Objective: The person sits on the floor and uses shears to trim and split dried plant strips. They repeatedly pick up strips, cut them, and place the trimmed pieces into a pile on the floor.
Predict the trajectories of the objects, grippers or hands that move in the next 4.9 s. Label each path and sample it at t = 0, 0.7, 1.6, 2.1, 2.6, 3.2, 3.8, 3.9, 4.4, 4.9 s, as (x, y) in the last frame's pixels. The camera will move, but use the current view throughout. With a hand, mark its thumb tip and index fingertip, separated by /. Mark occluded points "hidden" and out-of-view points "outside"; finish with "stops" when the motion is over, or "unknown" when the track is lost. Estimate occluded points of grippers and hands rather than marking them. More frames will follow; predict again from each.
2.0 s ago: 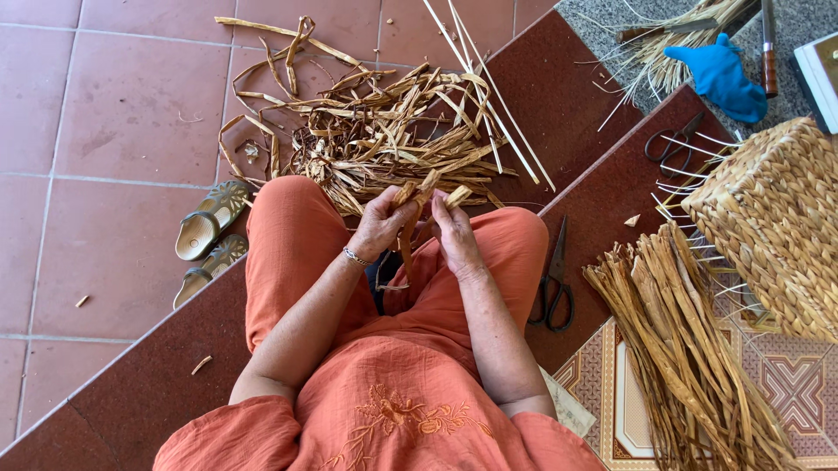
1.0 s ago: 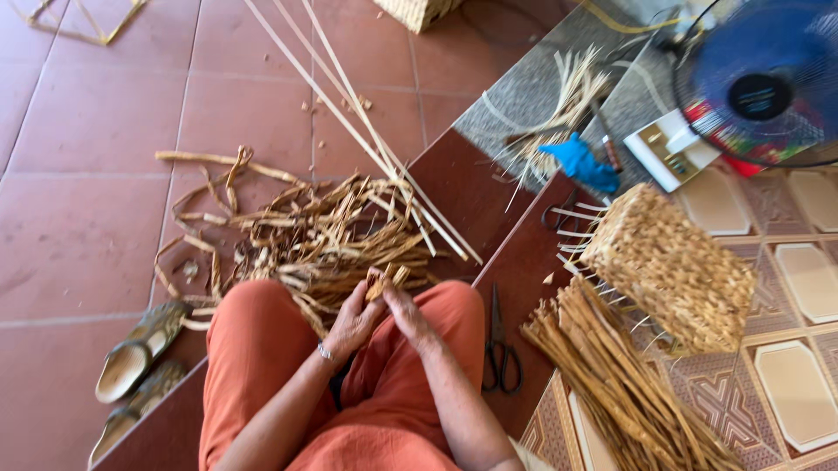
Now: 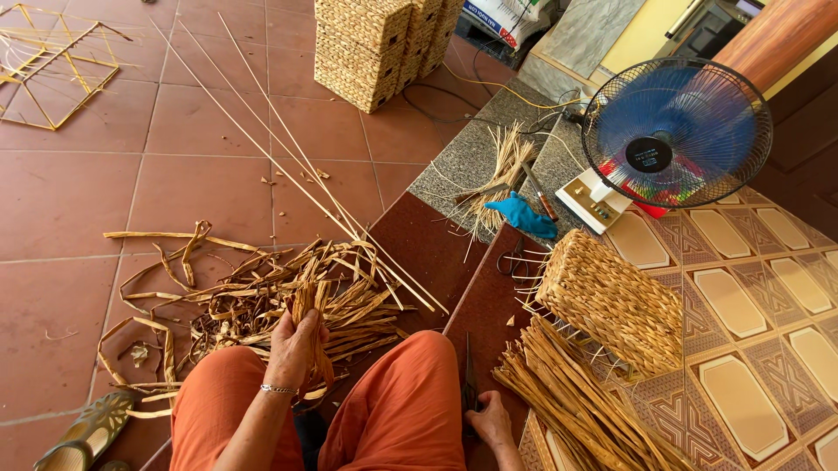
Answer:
large black shears: (469, 390) (405, 357) (359, 356) (352, 373) (353, 360) (354, 366) (354, 360) (355, 359) (353, 358) (349, 366)
bundle of dried plant strips: (310, 318) (312, 314) (314, 326) (312, 329) (323, 331) (315, 331) (321, 330) (321, 330) (317, 328) (324, 327)
left hand: (313, 312)/(317, 313) (321, 309)/(322, 313) (326, 326)/(325, 320) (311, 321)/(319, 319) (328, 328)/(333, 323) (327, 325)/(328, 317) (329, 329)/(333, 320) (331, 329)/(335, 324) (323, 328)/(334, 322) (327, 336)/(309, 306)
right hand: (465, 408)/(483, 390) (419, 361)/(392, 365) (358, 365)/(353, 352) (358, 390)/(348, 365) (360, 372)/(349, 352) (359, 386)/(352, 361) (351, 380)/(356, 348) (351, 381)/(357, 346) (347, 377)/(354, 357) (341, 390)/(357, 351)

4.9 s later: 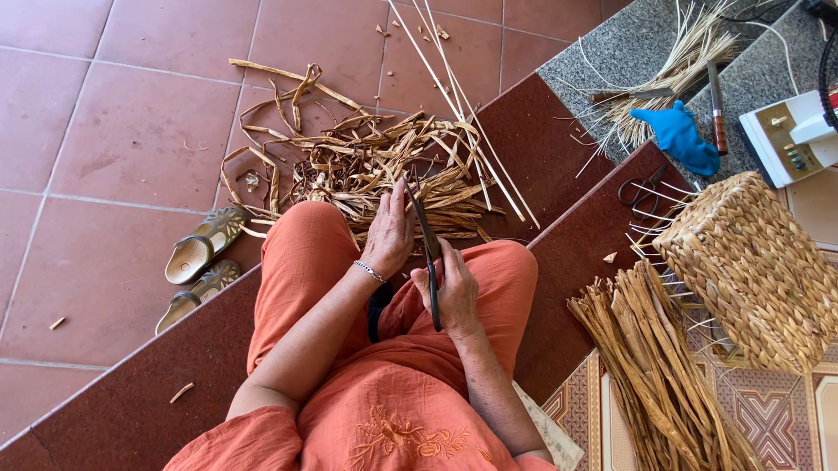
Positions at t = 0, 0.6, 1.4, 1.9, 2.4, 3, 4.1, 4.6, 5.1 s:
large black shears: (428, 251) (437, 248) (541, 248) (540, 303) (537, 318) (542, 313) stops
bundle of dried plant strips: (410, 204) (404, 208) (392, 198) (413, 7) (433, 169) (418, 199) (407, 161) (342, 177) (305, 191)
left hand: (411, 214)/(400, 179) (416, 209)/(417, 212) (410, 198)/(410, 198) outside (442, 180)/(446, 172) (441, 224)/(450, 210) (426, 166)/(430, 160) (265, 87)/(292, 115) (119, 112)/(155, 123)
right hand: (414, 270)/(437, 238) (436, 263)/(431, 240) (521, 252)/(524, 246) (524, 319)/(554, 306) (538, 312)/(554, 311) (417, 191)/(413, 149) (422, 182)/(426, 143) (367, 214)/(363, 226) (402, 234)/(397, 237)

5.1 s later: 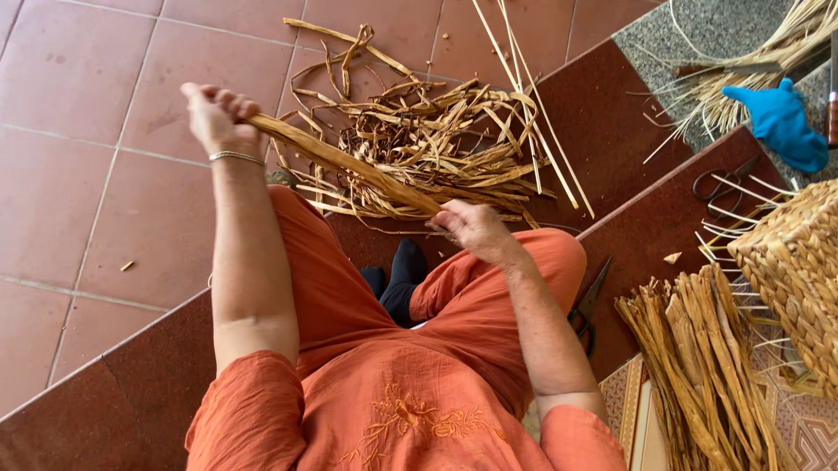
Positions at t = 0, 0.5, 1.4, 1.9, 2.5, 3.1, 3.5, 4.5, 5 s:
large black shears: (585, 309) (585, 309) (585, 309) (583, 313) (592, 328) (570, 280) (472, 215) (594, 250) (575, 306)
bundle of dried plant strips: (347, 164) (366, 168) (452, 155) (448, 136) (445, 132) (446, 125) (445, 134) (426, 130) (416, 126)
left hand: (175, 74)/(207, 86) (212, 81)/(160, 72) (448, 153)/(449, 166) (443, 144)/(448, 155) (433, 138)/(439, 150) (438, 134)/(444, 139) (440, 145)/(443, 151) (417, 136)/(429, 138) (423, 137)/(426, 126)
right hand: (442, 216)/(436, 218) (493, 199)/(494, 196) (599, 260)/(607, 258) (566, 325)/(597, 323) (578, 336)/(607, 335) (595, 318)/(542, 271) (482, 225)/(458, 210) (568, 254)/(586, 248) (556, 326)/(589, 313)

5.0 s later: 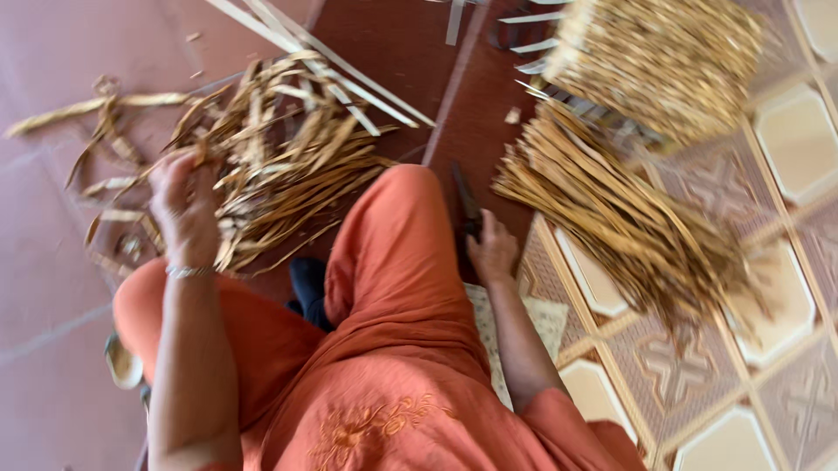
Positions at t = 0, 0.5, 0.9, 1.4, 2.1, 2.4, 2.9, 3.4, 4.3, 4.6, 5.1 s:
bundle of dried plant strips: (204, 160) (222, 164) (254, 187) (442, 139) (605, 253) (605, 253) hidden hidden hidden hidden hidden
bundle of dried plant strips: hidden hidden hidden hidden hidden hidden hidden hidden (329, 214) (327, 233) (316, 170)
left hand: (208, 171)/(200, 160) (232, 172)/(236, 166) (268, 188)/(272, 189) (257, 174)/(256, 162) (276, 171)/(279, 161) (278, 175)/(280, 166) (277, 178)/(278, 170) (266, 165)/(268, 158) (313, 226)/(312, 217) (314, 237)/(312, 234) (311, 196)/(310, 201)
right hand: (470, 237)/(484, 209) (468, 223)/(460, 229) (271, 227)/(275, 171) (445, 146)/(432, 139) (667, 274)/(652, 275) (609, 270)/(611, 286) (535, 198)/(541, 189) (471, 179)/(470, 179) (360, 153)/(353, 158) (358, 150)/(351, 156) (319, 168)/(324, 156)

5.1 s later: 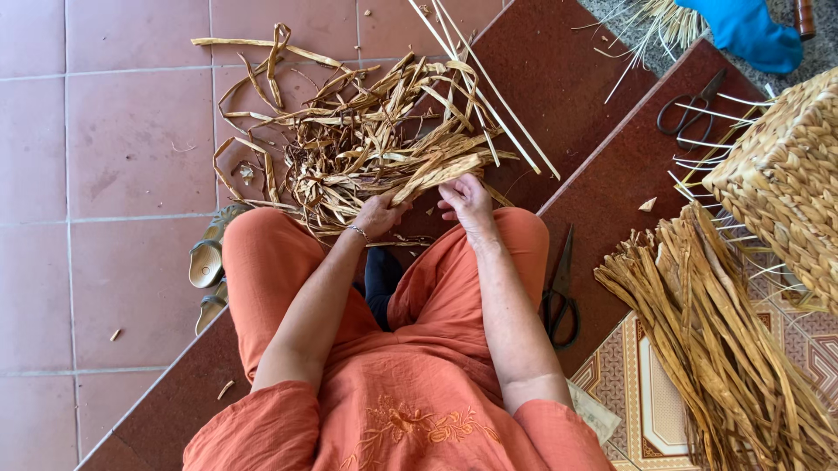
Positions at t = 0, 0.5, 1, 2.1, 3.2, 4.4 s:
bundle of dried plant strips: (429, 178) (419, 163) (430, 176) (429, 193) (530, 188) (503, 191)
left hand: (415, 199)/(411, 203) (408, 189)/(407, 186) (412, 198)/(409, 188) (415, 210)/(422, 182) (416, 168)/(404, 140) (362, 145)/(362, 165)
right hand: (438, 181)/(444, 170) (410, 176)/(411, 175) (455, 187)/(466, 166) (433, 192)/(430, 184) (591, 167)/(582, 166) (634, 213)/(621, 211)

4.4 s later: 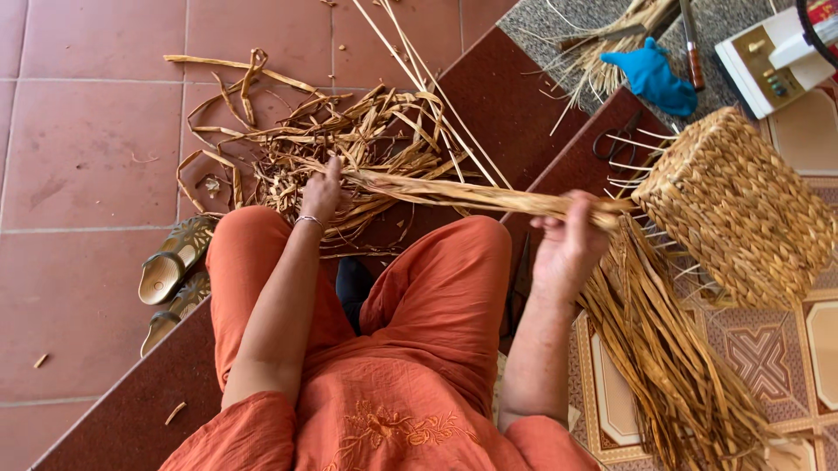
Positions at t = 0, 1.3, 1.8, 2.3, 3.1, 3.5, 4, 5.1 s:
large black shears: (513, 298) (522, 294) (529, 293) (510, 259) (432, 229) (435, 234) (430, 237) (438, 235)
bundle of dried plant strips: (471, 195) (397, 171) (386, 162) (393, 162) (394, 172) (395, 172) (403, 176) (409, 174)
left hand: (339, 155)/(337, 176) (396, 176)/(399, 169) (397, 185)/(377, 148) (398, 181)/(398, 176) (401, 193)/(404, 190) (387, 180)/(392, 179) (400, 188)/(409, 190) (404, 192)/(407, 196)
right hand: (582, 202)/(571, 203) (516, 310)/(541, 296) (525, 307)/(549, 297) (513, 287)/(489, 257) (429, 239)/(422, 223) (439, 260)/(421, 230) (433, 255)/(423, 227) (435, 246)/(426, 231)

